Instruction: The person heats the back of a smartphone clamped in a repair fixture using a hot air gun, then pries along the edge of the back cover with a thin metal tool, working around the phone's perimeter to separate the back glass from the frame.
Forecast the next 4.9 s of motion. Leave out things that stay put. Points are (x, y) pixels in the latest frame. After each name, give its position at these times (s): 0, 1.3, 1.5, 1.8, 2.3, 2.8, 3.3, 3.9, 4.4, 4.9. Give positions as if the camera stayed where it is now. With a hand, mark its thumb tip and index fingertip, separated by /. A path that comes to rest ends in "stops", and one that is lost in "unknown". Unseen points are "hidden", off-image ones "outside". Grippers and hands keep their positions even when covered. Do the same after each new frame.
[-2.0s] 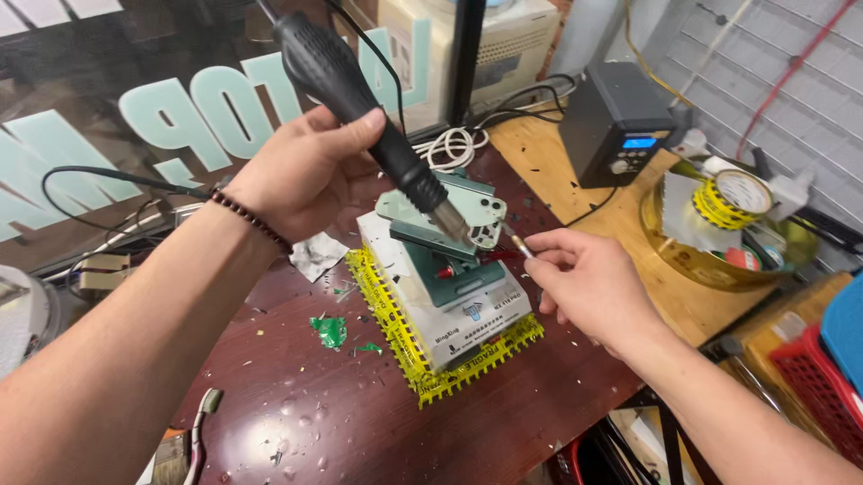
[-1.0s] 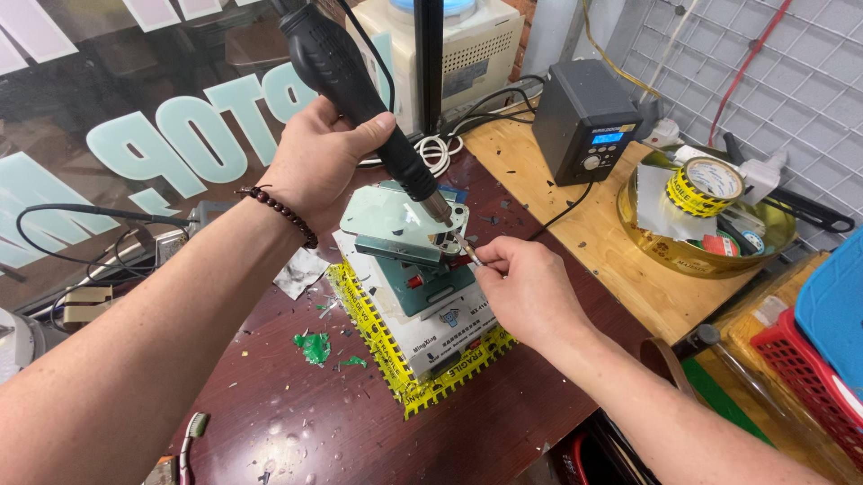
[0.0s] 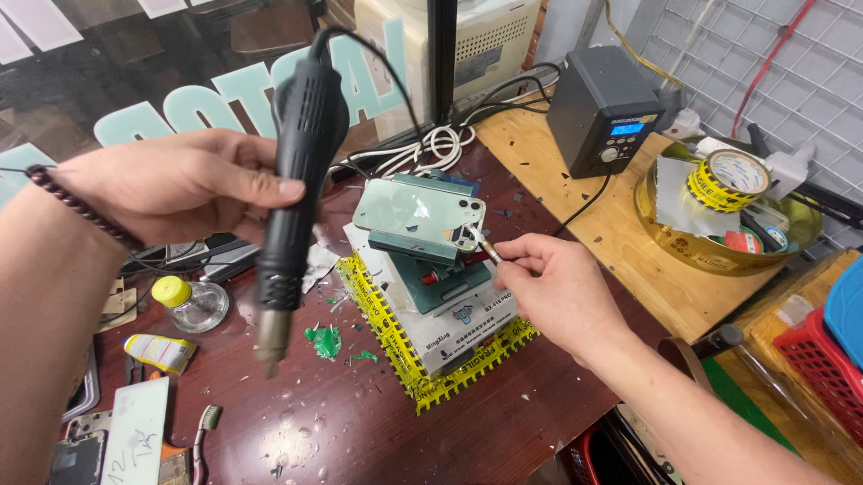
black hot air gun: (295, 195) (338, 90) (313, 138) (314, 191) (348, 110) (374, 101) (378, 97) (322, 144) (359, 93) (372, 103)
thin metal pry tool: (492, 255) (502, 256) (488, 262) (478, 264) (475, 264) (470, 262) (469, 263) (488, 255) (472, 261) (470, 261)
left hand: (293, 185)/(314, 192) (336, 70)/(343, 74) (317, 123)/(322, 126) (327, 182)/(349, 176) (354, 98)/(365, 102) (387, 91)/(390, 88) (393, 93)/(392, 90) (336, 129)/(337, 128) (368, 81)/(377, 77) (384, 93)/(386, 89)
right hand: (501, 270)/(490, 256) (511, 274)/(504, 260) (497, 278)/(486, 263) (488, 280)/(477, 267) (482, 276)/(477, 265) (474, 278)/(465, 267) (473, 279)/(466, 264) (490, 267)/(488, 264) (476, 273)/(476, 271) (472, 271)/(471, 273)

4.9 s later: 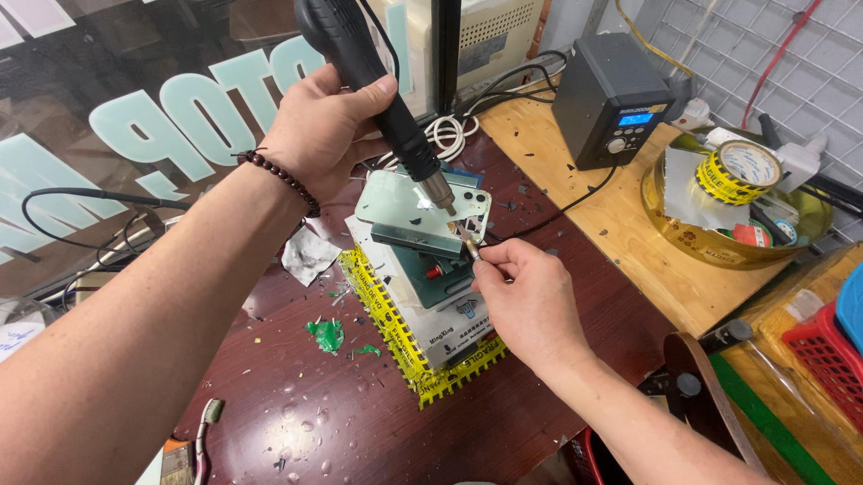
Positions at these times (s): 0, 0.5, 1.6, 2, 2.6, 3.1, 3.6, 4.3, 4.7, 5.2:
black hot air gun: (375, 90) (359, 82) (358, 85) (313, 160) (361, 129) (385, 85) (373, 109) (369, 82) (380, 82) (382, 85)
thin metal pry tool: (475, 255) (503, 222) (481, 250) (517, 239) (499, 246) (493, 249) (514, 235) (495, 247) stops
left hand: (388, 80)/(389, 76) (370, 64)/(373, 63) (364, 64)/(372, 72) (334, 138)/(345, 141) (370, 92)/(370, 124) (397, 66)/(397, 70) (375, 75)/(382, 86) (380, 64)/(388, 70) (392, 70)/(397, 74) (396, 70)/(399, 75)
right hand: (477, 265)/(476, 266) (507, 236)/(503, 234) (489, 267)/(484, 255) (529, 253)/(520, 245) (503, 264)/(499, 262) (498, 261)/(488, 259) (523, 245)/(514, 242) (505, 259)/(493, 257) stops

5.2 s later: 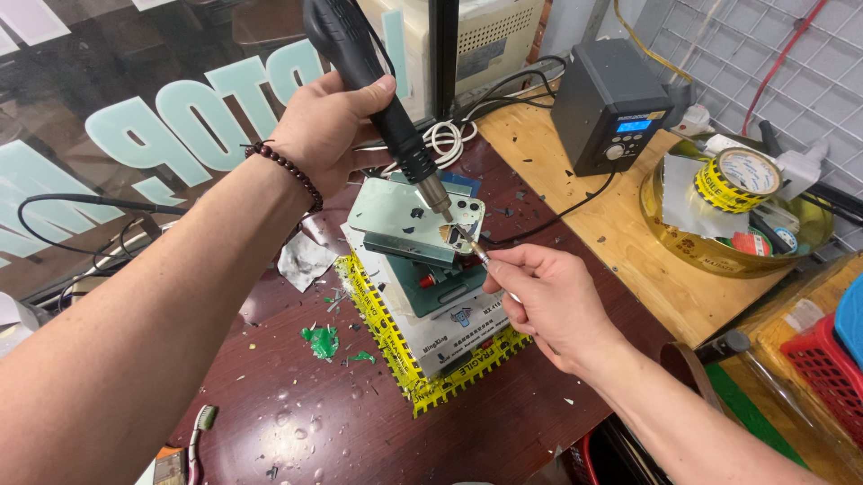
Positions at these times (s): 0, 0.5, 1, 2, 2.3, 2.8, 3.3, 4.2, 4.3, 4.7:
black hot air gun: (375, 94) (284, 147) (329, 94) (316, 157) (331, 92) (257, 256) (292, 174) (332, 100) (314, 101) (302, 100)
thin metal pry tool: (487, 261) (482, 256) (486, 254) (495, 246) (494, 233) (489, 221) (496, 218) (482, 222) (482, 222) (486, 210)
left hand: (388, 79)/(393, 84) (286, 117)/(286, 129) (329, 68)/(336, 82) (322, 128)/(325, 138) (332, 63)/(334, 75) (279, 235)/(284, 236) (287, 146)/(292, 161) (352, 89)/(341, 83) (338, 95)/(326, 85) (332, 106)/(321, 90)
right hand: (494, 268)/(486, 267) (487, 270)/(485, 270) (488, 264)/(492, 259) (504, 255)/(498, 257) (502, 244)/(500, 247) (505, 225)/(497, 218) (511, 218)/(507, 208) (502, 223)/(492, 220) (501, 223)/(492, 221) (501, 211)/(492, 206)

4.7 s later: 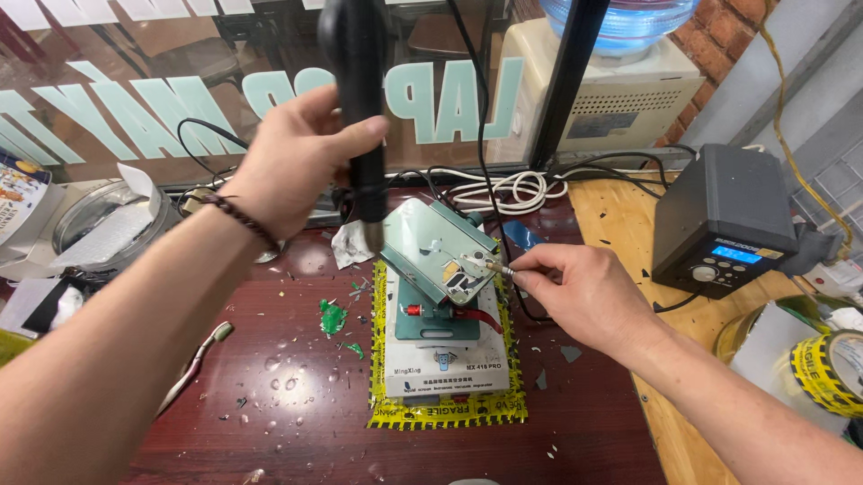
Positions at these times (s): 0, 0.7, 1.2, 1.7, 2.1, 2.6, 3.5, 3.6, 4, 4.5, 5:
black hot air gun: (361, 115) (334, 142) (384, 139) (389, 137) (375, 133) (367, 131) (399, 137) (400, 136) (379, 135) (381, 138) (396, 138)
thin metal pry tool: (506, 271) (495, 272) (485, 267) (487, 269) (494, 253) (489, 267) (483, 261) (482, 263) (481, 258) (489, 268) (479, 270)
left hand: (381, 128)/(385, 111) (336, 140)/(348, 135) (390, 130)/(398, 139) (392, 130)/(397, 134) (384, 125)/(390, 131) (371, 119)/(381, 120) (407, 135)/(417, 132) (408, 136)/(417, 136) (387, 132)/(398, 127) (387, 133)/(399, 131) (405, 138)/(412, 138)
right hand: (518, 279)/(515, 270) (505, 279)/(506, 272) (506, 269)/(498, 263) (504, 270)/(498, 263) (507, 258)/(499, 249) (504, 270)/(498, 264) (502, 259)/(488, 257) (504, 264)/(491, 258) (506, 260)/(492, 254) (507, 271)/(493, 261) (490, 275)/(486, 267)

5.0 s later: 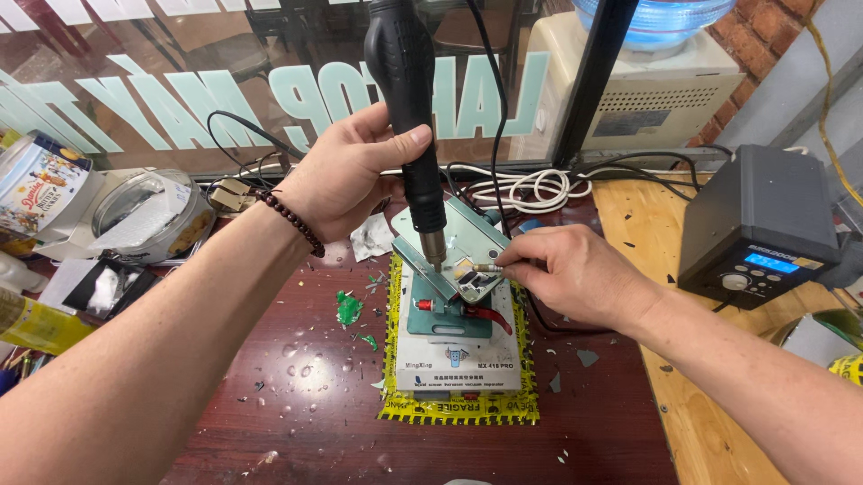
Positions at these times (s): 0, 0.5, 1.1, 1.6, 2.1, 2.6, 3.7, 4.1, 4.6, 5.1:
black hot air gun: (414, 132) (355, 175) (429, 138) (365, 176) (361, 158) (407, 144) (391, 146) (393, 150) stops
thin metal pry tool: (494, 268) (504, 275) (501, 278) (517, 295) (504, 309) (497, 312) (491, 313) stops
left hand: (423, 132)/(429, 133) (368, 163)/(376, 167) (436, 136)/(446, 132) (374, 171)/(381, 175) (364, 156)/(375, 155) (413, 146)/(422, 140) (396, 148)/(403, 143) (396, 150)/(405, 144) (400, 148)/(406, 142) (405, 151)/(411, 145)
right hand: (505, 273)/(501, 265) (517, 278)/(515, 272) (519, 280)/(510, 273) (525, 305)/(512, 286) (507, 319)/(497, 311) (504, 324)/(497, 312) (501, 313)/(485, 307) stops

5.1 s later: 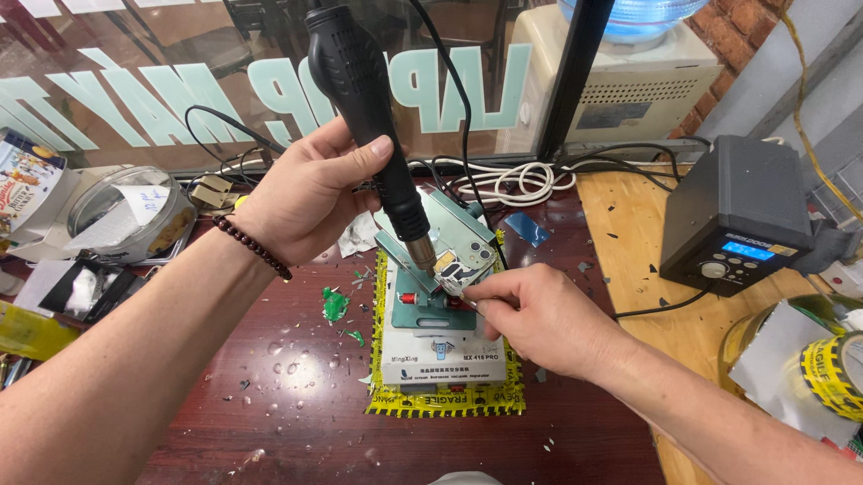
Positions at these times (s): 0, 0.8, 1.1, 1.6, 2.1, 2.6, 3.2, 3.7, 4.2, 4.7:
black hot air gun: (378, 140) (338, 178) (306, 169) (362, 139) (384, 135) (387, 137) (387, 135) (275, 211) (276, 187) (307, 168)
thin metal pry tool: (471, 300) (476, 295) (475, 301) (472, 303) (465, 300) (467, 292) (461, 300) (459, 288) (476, 290) (476, 271)
left hand: (383, 142)/(390, 137) (343, 184)/(358, 173) (303, 162)/(317, 159) (364, 138)/(379, 130) (390, 140)/(401, 132) (391, 140)/(405, 130) (393, 137)/(404, 128) (295, 214)/(302, 214) (287, 185)/(303, 182) (311, 161)/(323, 156)
right hand: (483, 306)/(464, 299) (476, 302)/(465, 290) (477, 303)/(473, 300) (478, 311)/(469, 303) (468, 310)/(461, 306) (475, 302)/(464, 299) (468, 309)/(458, 306) (467, 300)/(462, 295) (480, 299)/(488, 294) (489, 274)/(489, 263)

